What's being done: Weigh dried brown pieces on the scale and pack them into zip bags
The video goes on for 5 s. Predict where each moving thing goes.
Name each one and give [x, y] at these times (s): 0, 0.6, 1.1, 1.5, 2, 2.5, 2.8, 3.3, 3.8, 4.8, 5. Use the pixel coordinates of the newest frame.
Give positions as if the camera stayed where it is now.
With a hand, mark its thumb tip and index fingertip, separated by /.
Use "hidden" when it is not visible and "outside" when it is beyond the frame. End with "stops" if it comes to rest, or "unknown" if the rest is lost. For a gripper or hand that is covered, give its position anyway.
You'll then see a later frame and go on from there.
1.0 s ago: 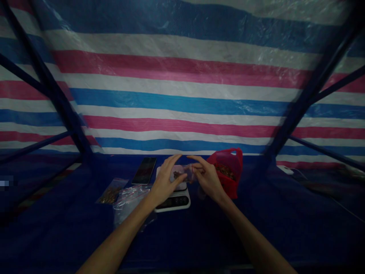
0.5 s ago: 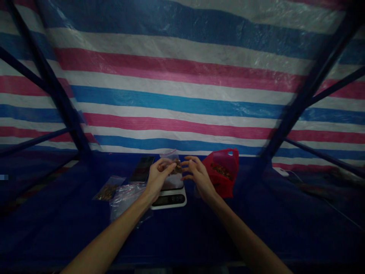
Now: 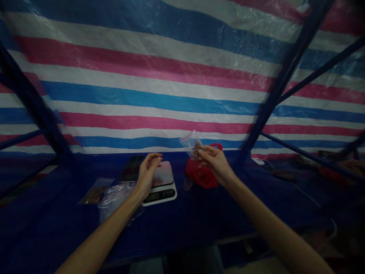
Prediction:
small clear zip bag: [192, 145] [209, 154] [208, 156] [209, 156] [213, 152] [114, 203] [118, 203] [114, 203] hidden hidden hidden
small clear zip bag: [96, 192] [96, 192] [96, 192] [96, 192] [96, 192] [96, 192] [96, 192] [80, 205] [114, 204] [164, 173] [163, 181]
left hand: [161, 158]/[161, 156] [158, 160]/[158, 156] [156, 162]/[155, 155] [156, 163]/[155, 155] [125, 160]/[128, 159] [98, 204]/[104, 188] [98, 209]/[106, 193] [92, 207]/[85, 210] [114, 202]/[108, 204] [167, 167]/[166, 180] [164, 167]/[168, 184]
right hand: [197, 152]/[194, 149] [214, 155]/[216, 155] [207, 153]/[209, 152] [208, 149]/[208, 152] [218, 145]/[213, 142] [136, 209]/[117, 199] [125, 221]/[117, 204] [89, 256]/[109, 212] [133, 215]/[135, 184] [166, 169]/[170, 172] [163, 179]/[167, 180]

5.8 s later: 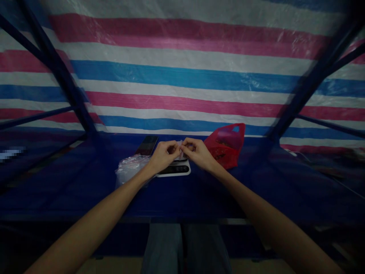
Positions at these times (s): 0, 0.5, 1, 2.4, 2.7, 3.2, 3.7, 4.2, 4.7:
small clear zip bag: [180, 151] [181, 154] [182, 151] [233, 135] [230, 136] [229, 137] [228, 136] [230, 137] [186, 153]
left hand: [181, 149]/[177, 155] [180, 149]/[177, 155] [176, 148]/[174, 153] [162, 132]/[163, 130] [158, 132]/[159, 128] [158, 132]/[159, 129] [160, 133]/[160, 130] [163, 135]/[164, 131] [173, 142]/[185, 145]
right hand: [179, 147]/[182, 151] [181, 147]/[182, 151] [188, 146]/[189, 146] [236, 133]/[238, 136] [232, 131]/[233, 132] [226, 134]/[231, 136] [231, 131]/[232, 132] [234, 130]/[235, 135] [200, 151]/[191, 145]

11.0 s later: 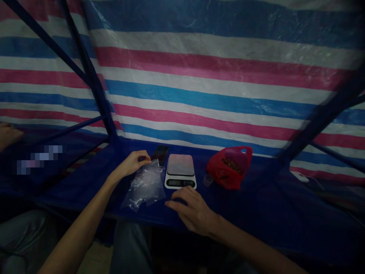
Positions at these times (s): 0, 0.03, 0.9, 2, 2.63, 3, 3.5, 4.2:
empty clear zip bag: [149, 174] [150, 172] [184, 163] [182, 163] stops
left hand: [152, 161]/[151, 163] [153, 160]/[151, 162] [189, 153]/[186, 156] [178, 155]/[185, 152] [144, 182]/[145, 165] [148, 181]/[150, 167] [149, 134]/[151, 127] [148, 142]/[153, 138]
right hand: [179, 210]/[167, 206] [183, 203]/[170, 199] [192, 157]/[190, 155] [199, 157]/[195, 152] [237, 165]/[230, 162] [225, 163]/[220, 163] [231, 162]/[226, 160] [216, 157]/[214, 155]

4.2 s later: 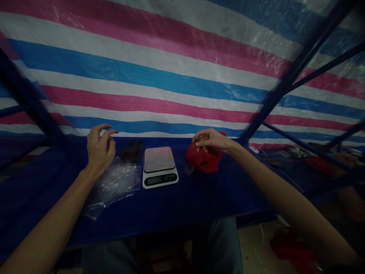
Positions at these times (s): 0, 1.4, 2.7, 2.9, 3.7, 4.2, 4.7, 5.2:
left hand: [112, 138]/[119, 132] [119, 142]/[125, 140] [120, 144]/[125, 144] [118, 143]/[123, 143] [115, 141]/[119, 141] [118, 143]/[123, 143] [116, 145]/[122, 145] [124, 146]/[129, 146]
right hand: [195, 146]/[193, 143] [194, 166]/[190, 167] [208, 153]/[202, 151] [205, 150]/[200, 148] [193, 165]/[191, 169] [191, 168]/[187, 170] [211, 147]/[203, 148] [206, 148]/[201, 147]

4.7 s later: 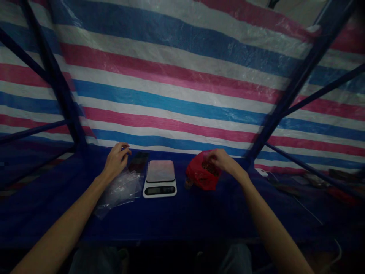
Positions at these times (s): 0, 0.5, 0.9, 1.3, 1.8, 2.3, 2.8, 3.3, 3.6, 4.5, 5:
left hand: [127, 154]/[131, 155] [133, 156]/[137, 157] [134, 156]/[138, 156] [133, 155]/[137, 156] [133, 155]/[137, 156] [134, 157]/[138, 158] stops
right hand: [210, 163]/[203, 163] [206, 164]/[203, 163] [197, 166]/[195, 165] [190, 181]/[187, 180] [207, 168]/[203, 164] [205, 161]/[203, 161] [192, 175]/[188, 174] [191, 179]/[186, 179] [190, 178]/[186, 179] [191, 178]/[189, 178] [190, 163]/[185, 163]

